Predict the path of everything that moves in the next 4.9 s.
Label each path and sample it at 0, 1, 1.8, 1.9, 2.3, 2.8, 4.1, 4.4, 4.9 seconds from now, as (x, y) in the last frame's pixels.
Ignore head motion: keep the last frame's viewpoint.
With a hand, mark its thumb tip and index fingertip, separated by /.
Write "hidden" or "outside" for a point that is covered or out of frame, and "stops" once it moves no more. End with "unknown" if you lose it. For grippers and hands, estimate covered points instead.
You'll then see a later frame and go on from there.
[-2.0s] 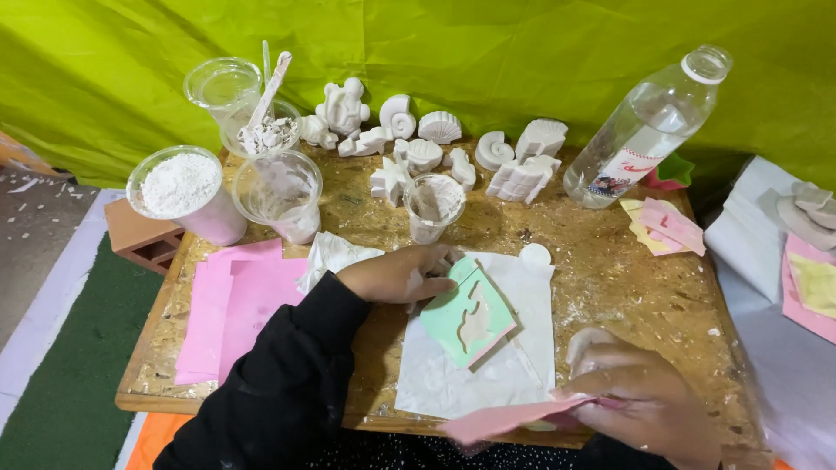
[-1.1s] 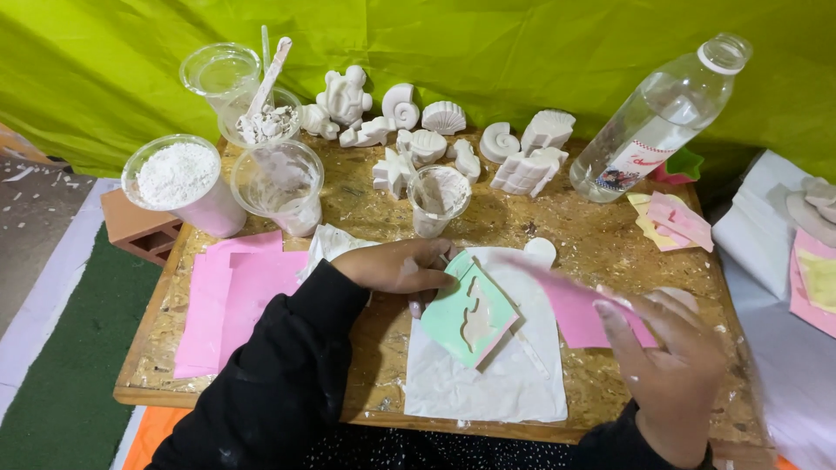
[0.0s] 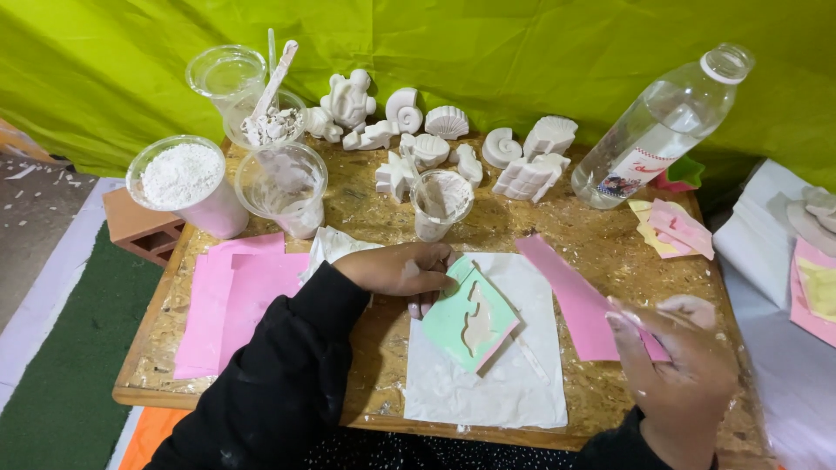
folded pink sheet: (584, 307) (570, 285) (546, 357) (517, 459) (514, 440) (554, 298) (562, 302) (557, 341) (569, 321)
right hand: (616, 314)/(624, 301) (607, 314)/(623, 296) (593, 361)/(582, 349) (594, 458)/(571, 434) (581, 411)/(581, 394) (602, 335)/(601, 311) (613, 333)/(620, 314) (628, 351)/(613, 330) (639, 334)/(631, 315)

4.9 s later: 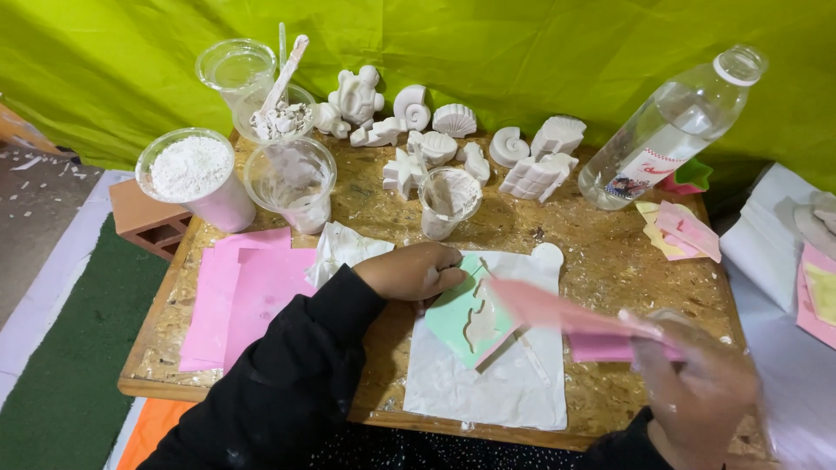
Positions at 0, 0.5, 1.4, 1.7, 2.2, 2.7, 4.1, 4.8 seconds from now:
folded pink sheet: (577, 321) (589, 325) (576, 336) (574, 306) (516, 444) (586, 321) (552, 439) (536, 407)
right hand: (648, 336)/(640, 316) (654, 341)/(638, 325) (633, 346)/(618, 350) (628, 318)/(630, 303) (584, 437)/(561, 418) (639, 320)/(627, 321) (614, 402)/(617, 412) (622, 366)/(612, 354)

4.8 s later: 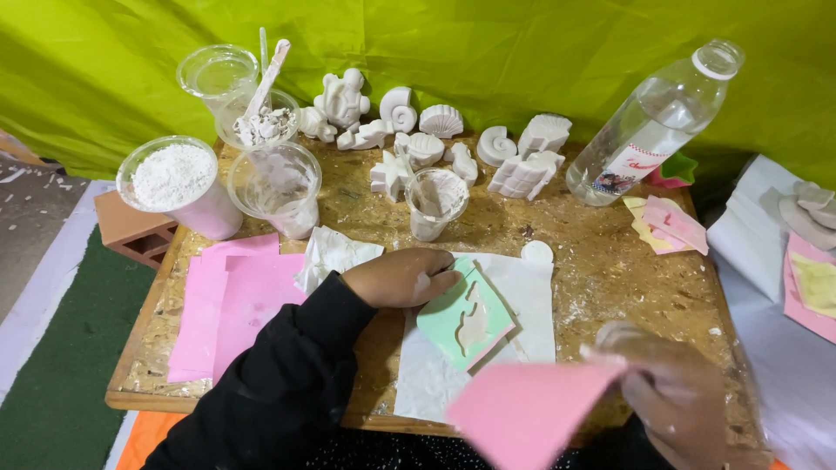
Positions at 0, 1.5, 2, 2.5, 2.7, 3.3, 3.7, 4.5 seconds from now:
folded pink sheet: (525, 407) (546, 351) (518, 371) (536, 450) (555, 285) (564, 319) (572, 316) (560, 444)
right hand: (609, 363)/(598, 352) (601, 352)/(593, 340) (617, 343)/(607, 330) (595, 442)/(562, 429) (617, 324)/(617, 306) (624, 355)/(624, 330) (652, 335)/(644, 317) (626, 425)/(612, 419)

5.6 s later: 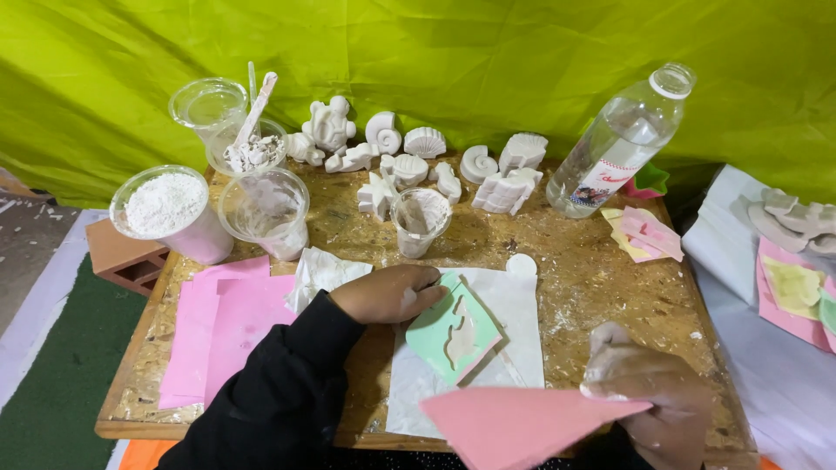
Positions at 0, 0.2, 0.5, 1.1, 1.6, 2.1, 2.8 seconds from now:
folded pink sheet: (520, 420) (563, 332) (510, 441) (515, 413) (549, 290) (553, 343) (562, 456)
right hand: (609, 403)/(597, 386) (604, 343)/(607, 328) (580, 426)/(553, 411) (578, 397)/(580, 381) (607, 330)/(613, 315) (615, 451)/(612, 469) (617, 435)/(603, 441)

